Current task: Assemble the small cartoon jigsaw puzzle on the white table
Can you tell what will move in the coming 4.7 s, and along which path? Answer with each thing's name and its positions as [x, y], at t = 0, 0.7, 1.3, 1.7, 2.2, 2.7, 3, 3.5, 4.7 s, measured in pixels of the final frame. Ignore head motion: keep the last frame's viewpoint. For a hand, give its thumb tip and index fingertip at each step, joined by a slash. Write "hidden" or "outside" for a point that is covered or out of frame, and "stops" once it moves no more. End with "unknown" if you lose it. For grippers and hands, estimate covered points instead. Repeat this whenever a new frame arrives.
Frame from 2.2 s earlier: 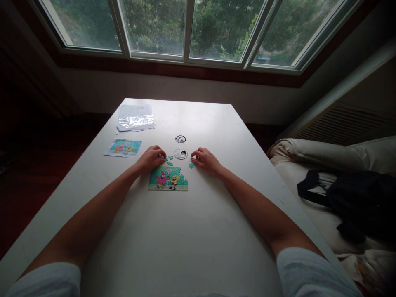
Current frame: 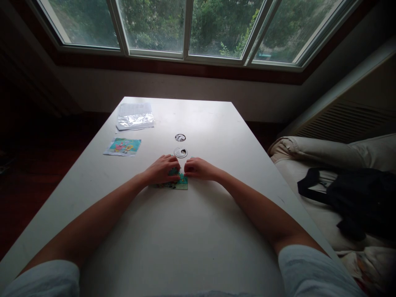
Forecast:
left hand: [180, 178]/[179, 172] [179, 178]/[179, 172] [174, 170]/[174, 170] [172, 164]/[173, 166] [168, 158]/[171, 154] [169, 161]/[173, 157] [171, 162]/[175, 160] [171, 163]/[174, 162] [170, 164]/[170, 163]
right hand: [186, 175]/[187, 175] [185, 174]/[188, 173] [193, 166]/[191, 162] [196, 161]/[192, 158] [194, 160]/[191, 158] [195, 164]/[192, 162] stops

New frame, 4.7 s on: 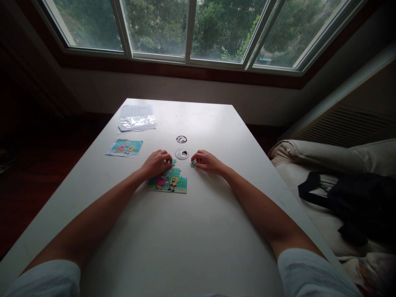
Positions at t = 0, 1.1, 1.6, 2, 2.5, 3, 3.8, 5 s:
teal jigsaw piece: [174, 162] [177, 164] [183, 163] [183, 163] [188, 160] [186, 164] [184, 174] [184, 172]
left hand: [172, 165]/[171, 164] [176, 166]/[174, 164] [182, 165]/[178, 162] [182, 163]/[179, 161] [179, 175]/[175, 173] [177, 178]/[178, 169] [176, 175]/[178, 169] [177, 178]/[178, 169]

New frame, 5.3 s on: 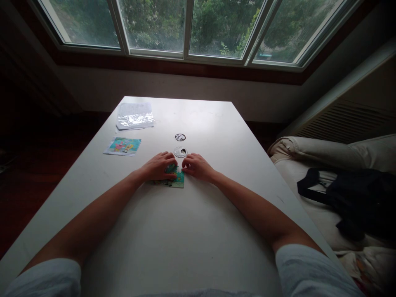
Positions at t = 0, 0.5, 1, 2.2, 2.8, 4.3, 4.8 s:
teal jigsaw piece: hidden hidden hidden hidden [172, 159] [170, 163] [181, 163]
left hand: [176, 177]/[177, 167] [175, 171]/[176, 167] [173, 166]/[175, 167] [171, 165]/[174, 165] [170, 161]/[174, 158] [170, 166]/[171, 163] [179, 162]/[177, 162]
right hand: [183, 169]/[184, 168] [199, 156]/[195, 155] [196, 158]/[192, 155] [195, 157]/[193, 155] [194, 157]/[191, 156] [193, 158]/[191, 155] [183, 163]/[183, 163]

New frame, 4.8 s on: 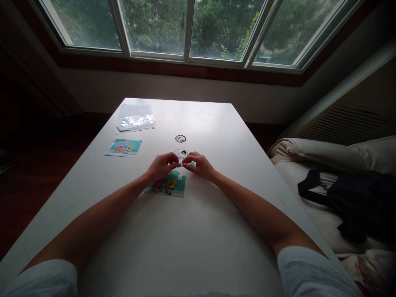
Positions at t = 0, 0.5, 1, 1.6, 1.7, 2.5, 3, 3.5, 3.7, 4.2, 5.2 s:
partly assembled cartoon jigsaw puzzle: [166, 184] [166, 184] [165, 183] [166, 183] [166, 183] [164, 180] [164, 180] [169, 176] stops
teal jigsaw piece: [181, 164] [183, 165] [183, 172] [181, 172] [181, 171] [181, 170] [181, 170] hidden hidden hidden hidden
teal jigsaw piece: [192, 163] [192, 163] [192, 163] [192, 163] [192, 163] [192, 163] [192, 163] [192, 163] [191, 163] [183, 152] [183, 152]
left hand: [180, 164]/[178, 163] [180, 166]/[179, 166] [177, 173]/[176, 168] [177, 173]/[176, 168] [177, 173]/[176, 168] [171, 166]/[173, 165] [170, 170]/[174, 168] [174, 167]/[176, 165] [175, 169]/[177, 165] [176, 174]/[179, 166] [175, 170]/[178, 166]
right hand: [184, 165]/[183, 165] [186, 165]/[186, 166] [188, 171]/[186, 171] [184, 170]/[183, 170] [184, 169]/[183, 170] [195, 158]/[192, 157] [196, 158]/[190, 156] [194, 159]/[191, 156] [194, 160]/[192, 158] [195, 161]/[192, 160] [183, 152]/[181, 147]

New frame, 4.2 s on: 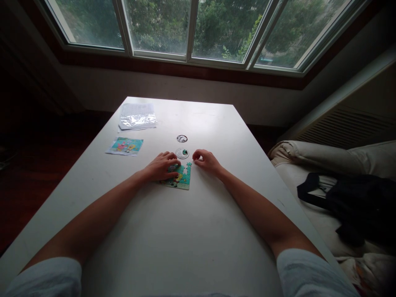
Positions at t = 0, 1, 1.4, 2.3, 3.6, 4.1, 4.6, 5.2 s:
teal jigsaw piece: [185, 152] [184, 152] [184, 152] [187, 155] [183, 162] [184, 162] hidden hidden
right hand: [196, 161]/[194, 160] [185, 152]/[183, 147] [184, 152]/[184, 150] [189, 155]/[187, 154] [183, 161]/[184, 162] [184, 164]/[184, 162] [191, 156]/[189, 156] [194, 159]/[190, 156]

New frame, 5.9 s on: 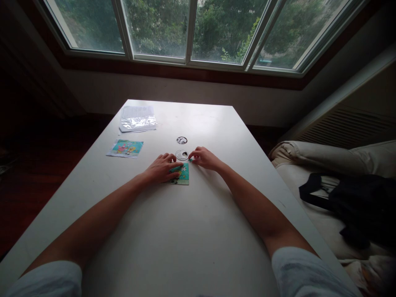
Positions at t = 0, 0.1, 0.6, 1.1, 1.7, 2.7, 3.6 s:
teal jigsaw piece: [190, 160] [190, 160] [190, 159] [186, 161] [182, 164] stops
right hand: [193, 161]/[189, 159] [193, 161]/[189, 159] [192, 161]/[191, 159] [189, 161]/[188, 161] [184, 167]/[184, 166] [185, 167]/[184, 167] [185, 164]/[185, 163]

